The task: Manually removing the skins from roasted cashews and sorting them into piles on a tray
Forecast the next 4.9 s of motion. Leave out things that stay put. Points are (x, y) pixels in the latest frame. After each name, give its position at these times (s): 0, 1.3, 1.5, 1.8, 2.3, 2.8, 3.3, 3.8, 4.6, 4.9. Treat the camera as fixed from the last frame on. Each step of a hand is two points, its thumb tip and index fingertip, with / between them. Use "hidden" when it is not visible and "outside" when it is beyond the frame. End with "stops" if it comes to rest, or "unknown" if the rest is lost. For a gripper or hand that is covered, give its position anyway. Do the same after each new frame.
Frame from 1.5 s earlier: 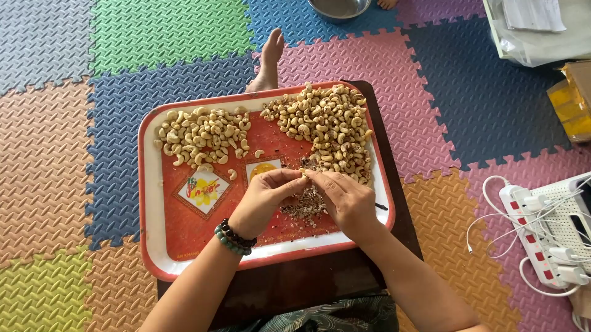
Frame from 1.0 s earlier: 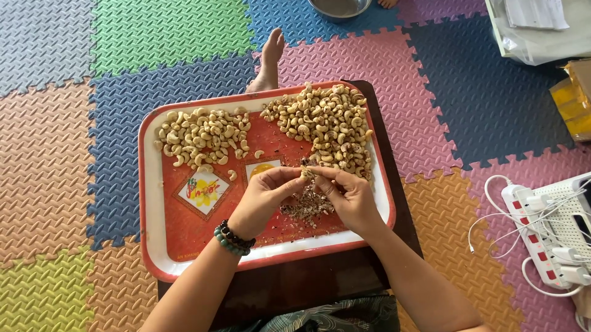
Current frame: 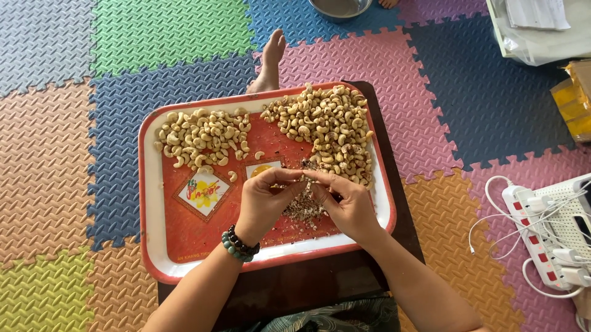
small dark peeling knife: (336, 195) (338, 198) (339, 198) (349, 198) (340, 196) (339, 195) (344, 197) (341, 197) (330, 170) (339, 178)
left hand: (304, 185)/(300, 175) (307, 188)/(304, 178) (309, 189)/(305, 181) (310, 192)/(306, 186) (308, 185)/(306, 174) (307, 187)/(309, 178) (310, 191)/(309, 182) (310, 188)/(310, 184) (295, 175)/(299, 163) (313, 187)/(309, 170)
right hand: (310, 187)/(304, 172) (313, 189)/(308, 173) (316, 187)/(307, 174) (318, 188)/(309, 174) (315, 187)/(309, 177) (316, 187)/(308, 177) (321, 191)/(313, 177) (318, 187)/(311, 178) (311, 173)/(310, 144) (312, 178)/(321, 151)

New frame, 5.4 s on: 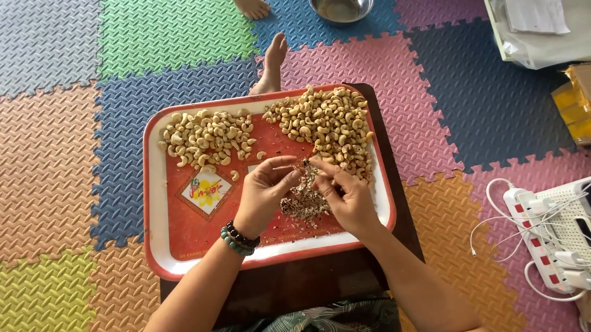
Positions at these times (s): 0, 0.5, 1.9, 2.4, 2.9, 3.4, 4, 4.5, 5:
small dark peeling knife: (338, 187) (334, 191) (361, 178) (333, 182) (336, 188) stops
left hand: (297, 172)/(295, 160) (304, 179)/(303, 171) (305, 182)/(313, 174) (299, 175)/(303, 163) (301, 180)/(302, 161) (301, 181)/(304, 166) stops
right hand: (318, 180)/(311, 160) (310, 184)/(304, 166) (332, 164)/(328, 136) (308, 184)/(313, 149) (315, 182)/(309, 161) (317, 182)/(309, 168) (315, 184)/(310, 169) stops

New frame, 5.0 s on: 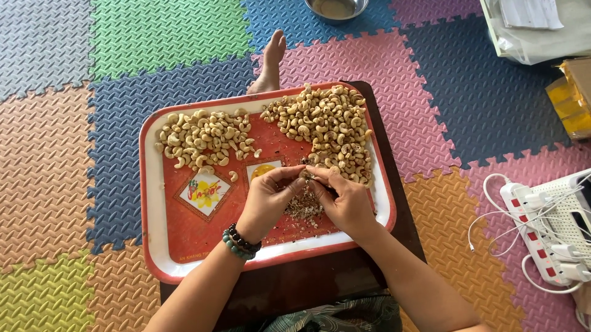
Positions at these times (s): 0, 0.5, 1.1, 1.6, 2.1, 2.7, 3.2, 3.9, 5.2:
left hand: (303, 181)/(302, 168) (302, 182)/(301, 168) (305, 183)/(305, 171) (304, 181)/(304, 168) (304, 183)/(305, 170) (306, 184)/(305, 171) (303, 180)/(302, 168) (296, 169)/(301, 158) (297, 176)/(300, 159)

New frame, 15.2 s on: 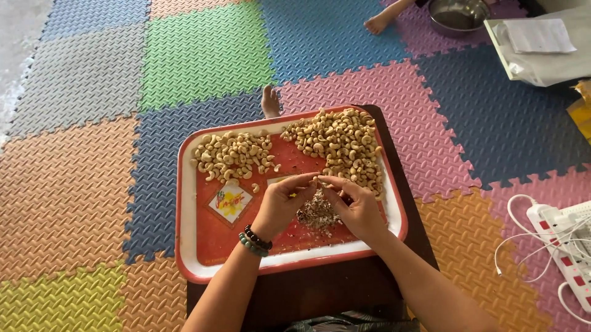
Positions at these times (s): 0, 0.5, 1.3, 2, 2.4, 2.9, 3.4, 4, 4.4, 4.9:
small dark peeling knife: (345, 196) (344, 198) (344, 196) (344, 198) (342, 197) (342, 200) (347, 203) (350, 200) (356, 190) (373, 197)
left hand: (315, 188)/(315, 174) (314, 189)/(315, 178) (310, 188)/(314, 179) (305, 186)/(309, 177) (307, 186)/(311, 180) (308, 189)/(312, 183) (307, 189)/(312, 185) (310, 187)/(311, 181) (304, 182)/(304, 169) (294, 180)/(299, 170)
right hand: (321, 192)/(319, 178) (324, 193)/(319, 176) (323, 192)/(319, 177) (322, 191)/(317, 177) (319, 194)/(315, 179) (317, 193)/(313, 181) (319, 194)/(313, 183) (328, 189)/(318, 182) (339, 179)/(333, 163) (332, 181)/(328, 153)

